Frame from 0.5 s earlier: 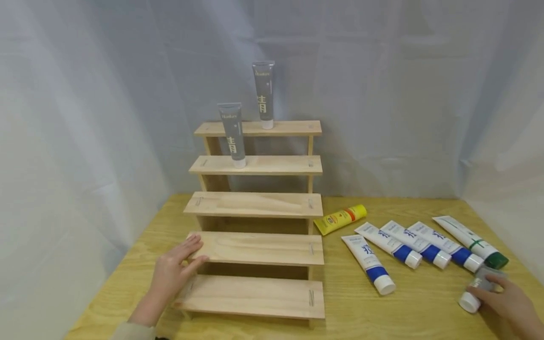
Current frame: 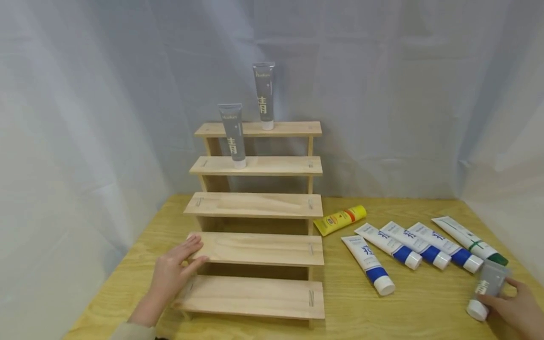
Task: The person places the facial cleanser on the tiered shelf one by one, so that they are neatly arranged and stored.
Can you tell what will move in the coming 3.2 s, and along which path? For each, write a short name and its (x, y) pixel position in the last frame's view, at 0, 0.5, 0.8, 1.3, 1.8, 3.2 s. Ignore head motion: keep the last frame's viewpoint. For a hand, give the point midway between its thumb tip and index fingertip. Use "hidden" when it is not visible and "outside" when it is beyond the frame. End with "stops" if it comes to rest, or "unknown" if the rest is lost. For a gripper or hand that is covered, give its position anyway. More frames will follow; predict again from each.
gray facial cleanser tube: hidden hidden (452, 254) (415, 228) (380, 203) (305, 142)

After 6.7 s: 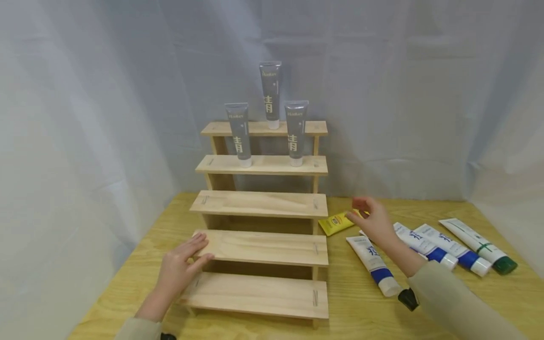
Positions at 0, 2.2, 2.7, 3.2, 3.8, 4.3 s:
white and blue cleanser tube: (372, 263) (370, 264) (370, 264) (364, 244) (356, 218) (329, 202)
right hand: (336, 206) (357, 259) (357, 261) unknown

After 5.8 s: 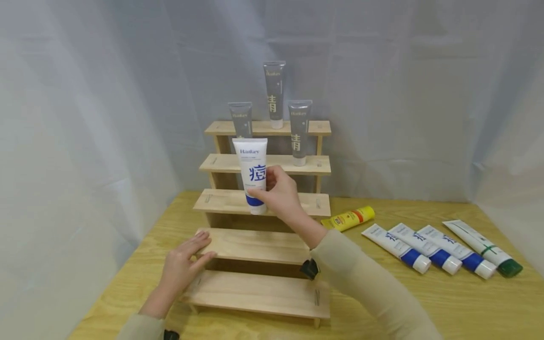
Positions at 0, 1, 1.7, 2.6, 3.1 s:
white and blue cleanser tube: (253, 176) (241, 172) stops
right hand: (246, 182) (234, 177) (234, 178) (286, 203) (324, 211)

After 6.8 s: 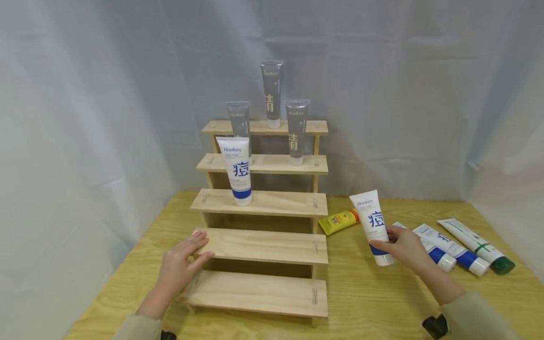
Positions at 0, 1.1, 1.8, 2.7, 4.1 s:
white and blue cleanser tube: hidden (335, 181) (311, 168) (301, 170) (300, 170)

